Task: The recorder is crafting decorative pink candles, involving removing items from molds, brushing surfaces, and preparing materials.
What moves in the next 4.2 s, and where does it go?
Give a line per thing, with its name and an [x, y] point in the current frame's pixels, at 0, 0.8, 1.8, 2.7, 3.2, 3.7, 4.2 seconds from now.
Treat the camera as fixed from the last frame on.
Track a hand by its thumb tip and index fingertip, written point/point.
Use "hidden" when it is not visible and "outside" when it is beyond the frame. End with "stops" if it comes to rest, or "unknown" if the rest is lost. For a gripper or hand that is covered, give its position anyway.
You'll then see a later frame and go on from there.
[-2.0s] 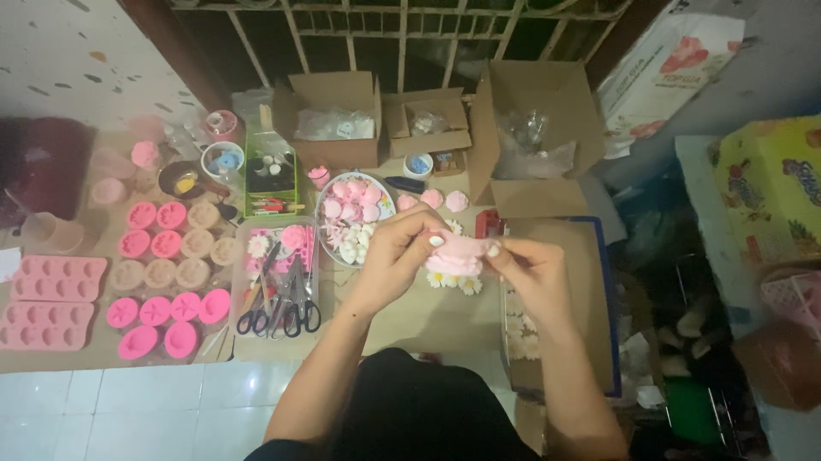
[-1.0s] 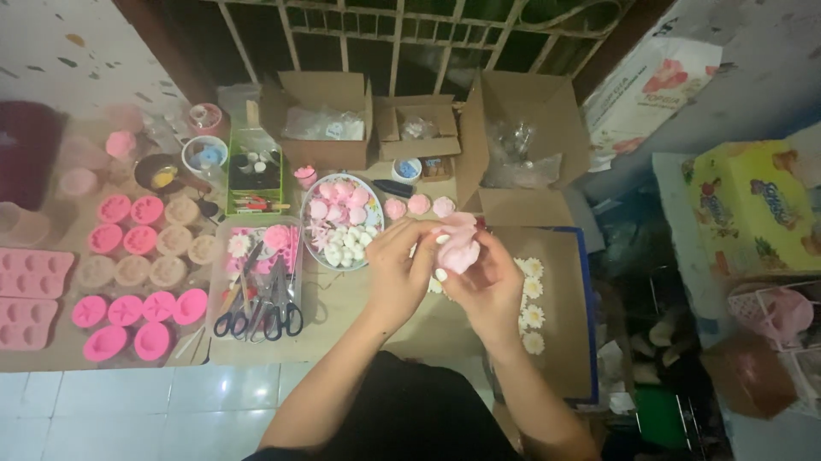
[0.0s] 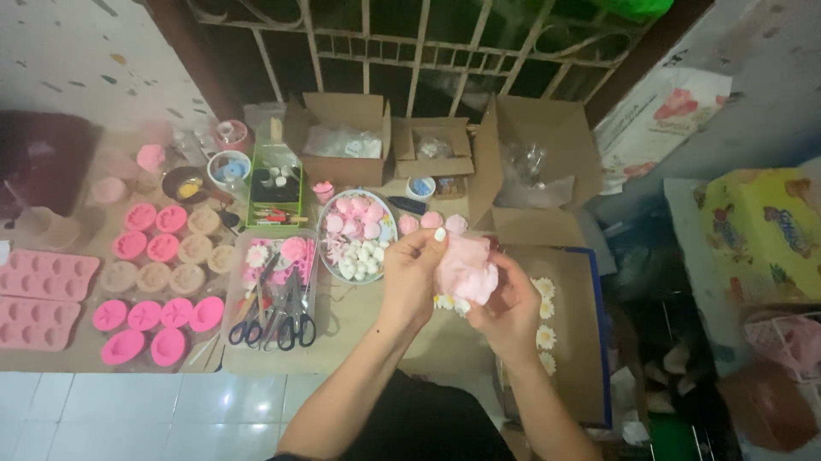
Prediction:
pale pink silicone flower mold: [460, 257] [446, 260] [380, 242] [306, 323] [271, 417] [242, 408] [213, 400]
pink flower candle: [476, 282] [464, 290] [347, 268] [437, 245] [454, 230] [450, 221] [450, 221]
left hand: [441, 232]/[455, 235] [423, 229]/[444, 226] [359, 226]/[375, 216] [286, 315]/[303, 304] [265, 422]/[267, 410] unknown
right hand: [469, 300]/[486, 253] [462, 308]/[481, 261] [384, 304]/[412, 259] [454, 272]/[439, 243] [458, 244]/[459, 236] [465, 237]/[464, 233] [363, 322]/[363, 312]

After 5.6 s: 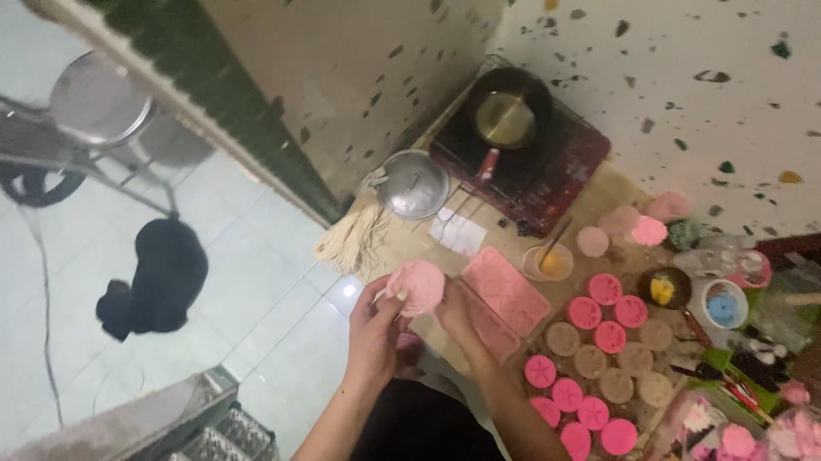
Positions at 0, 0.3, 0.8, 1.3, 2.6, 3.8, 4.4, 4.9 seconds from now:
pale pink silicone flower mold: [417, 287] [475, 253] [542, 257] [554, 256] [545, 271] [533, 270] [526, 280] [543, 290]
left hand: [398, 296]/[397, 278] [457, 262]/[458, 235] [519, 264]/[534, 240] [530, 261]/[545, 234] [523, 277]/[533, 240] [514, 272]/[525, 243] [511, 289]/[525, 244] [522, 296]/[531, 264]
right hand: [432, 291]/[431, 281] [535, 295]/[543, 290] [552, 296]/[607, 295] [545, 285]/[581, 290] [541, 292]/[586, 293] [527, 299]/[538, 300] [510, 300]/[526, 300] [523, 310]/[538, 307]

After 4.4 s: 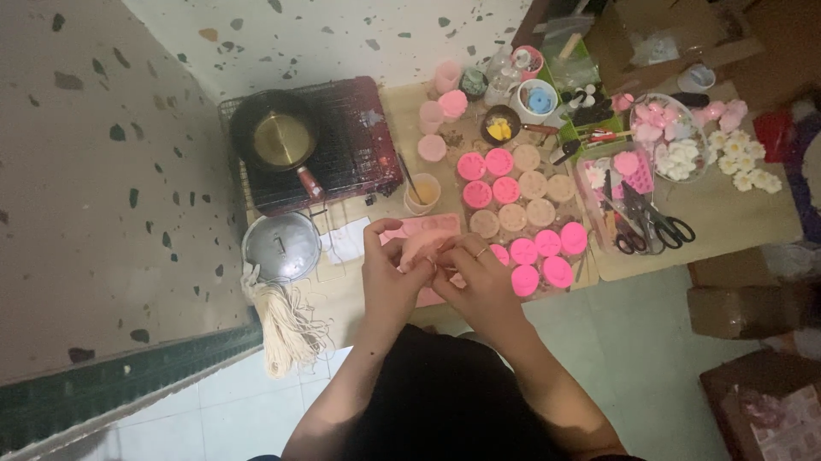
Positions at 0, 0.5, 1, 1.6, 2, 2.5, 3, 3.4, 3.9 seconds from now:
pale pink silicone flower mold: [427, 247] [444, 238] [456, 241] [458, 248] [459, 245] [455, 235] [460, 234] [466, 242] [484, 248]
left hand: [427, 262]/[401, 225] [438, 255]/[420, 229] [450, 256]/[429, 227] [448, 262]/[447, 244] [451, 262]/[449, 248] [440, 242]/[439, 231] [445, 241]/[444, 231] [446, 248]/[451, 236] [470, 265]/[466, 243]
right hand: [433, 272]/[440, 262] [448, 265]/[452, 254] [463, 263]/[468, 251] [467, 268]/[469, 258] [461, 258]/[464, 249] [463, 245]/[462, 233] [469, 249]/[472, 234] [479, 251]/[485, 245] [486, 263]/[497, 256]

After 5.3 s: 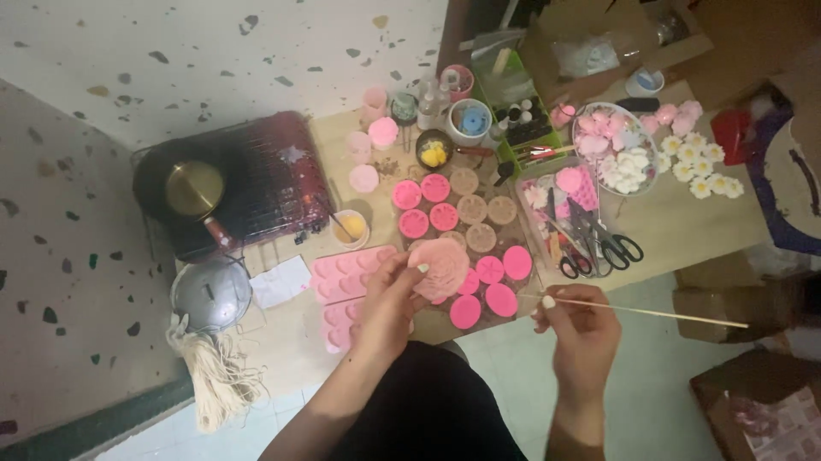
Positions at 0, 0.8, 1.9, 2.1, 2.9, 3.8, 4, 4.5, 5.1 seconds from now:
pale pink silicone flower mold: [439, 269] [435, 284] [426, 298] [428, 298] [432, 297] [436, 300] [438, 298] [442, 294] [430, 297]
long wooden skewer: [638, 311] [569, 326] [544, 337] [501, 328] [566, 345] [519, 346] [516, 337] [548, 293] [549, 333]
left hand: [420, 269]/[423, 255] [412, 281]/[416, 267] [413, 294]/[412, 284] [418, 294]/[416, 285] [419, 292]/[416, 281] [426, 298]/[424, 286] [426, 296]/[423, 287] [428, 291]/[427, 279] [430, 303]/[427, 272]
right hand: [543, 302]/[546, 295] [470, 298]/[481, 294] [453, 303]/[457, 298] [450, 304]/[453, 300] [470, 311]/[477, 305] [459, 307]/[461, 304] [456, 308]/[457, 304] [518, 295]/[522, 289] [530, 327]/[497, 316]

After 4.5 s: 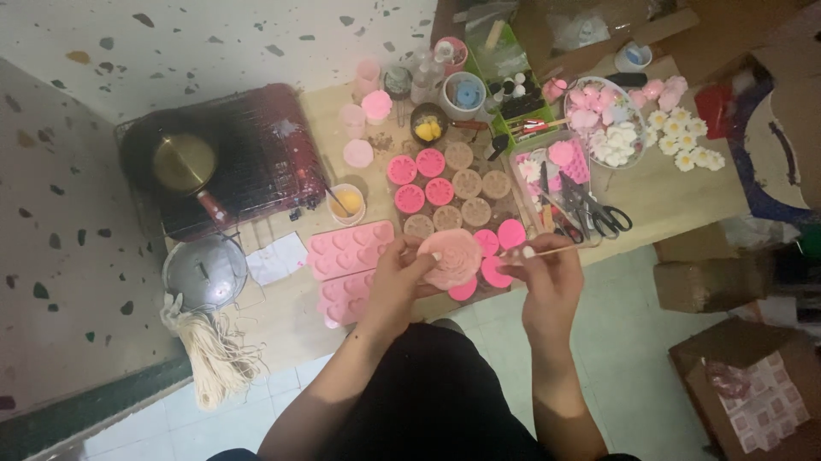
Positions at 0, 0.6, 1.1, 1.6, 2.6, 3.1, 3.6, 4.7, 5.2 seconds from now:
pale pink silicone flower mold: [449, 257] [441, 258] [457, 317] [421, 254] [383, 141] [384, 130] [375, 133] stops
long wooden skewer: [554, 251] [561, 286] [650, 304] [525, 242] hidden hidden hidden hidden hidden
dark stirring stick: [333, 195] [333, 195] [333, 195] [333, 195] [333, 195] [333, 195] [316, 189] [335, 196] [336, 198]
left hand: [433, 257]/[430, 246] [438, 267]/[434, 236] [467, 328]/[465, 324] [414, 249]/[416, 239] [364, 361]/[361, 353] unknown
right hand: [524, 255]/[528, 248] [542, 282]/[508, 274] [574, 295]/[539, 302] [526, 244]/[531, 235] [395, 141]/[397, 141] [388, 140]/[391, 132] [300, 181]/[302, 175] [331, 197]/[331, 190] [335, 195]/[334, 191]

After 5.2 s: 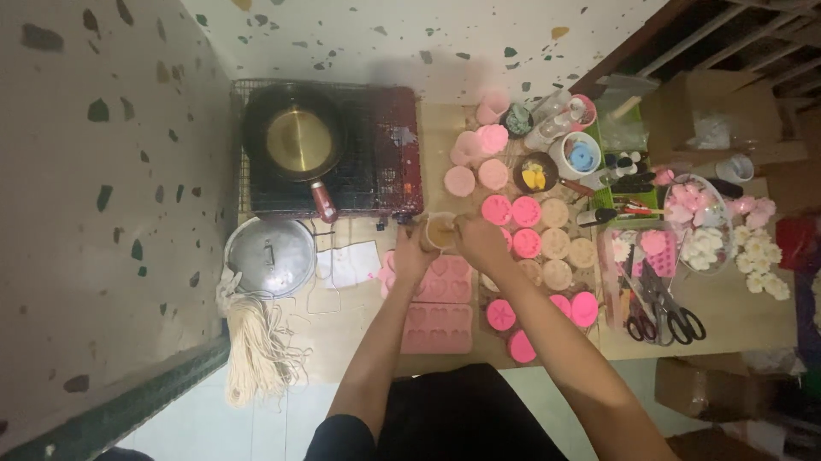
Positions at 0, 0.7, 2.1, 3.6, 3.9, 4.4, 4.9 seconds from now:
left hand: [439, 251]/[425, 219] [439, 250]/[427, 219] [442, 249]/[428, 220] [420, 259]/[413, 248] [421, 261]/[413, 252] [429, 281]/[424, 267] [422, 271]/[419, 259]
right hand: [456, 230]/[453, 224] [450, 228]/[447, 220] [444, 232]/[445, 224] [448, 232]/[450, 227] [451, 232]/[450, 228] [451, 230]/[453, 225] [485, 268]/[481, 254]

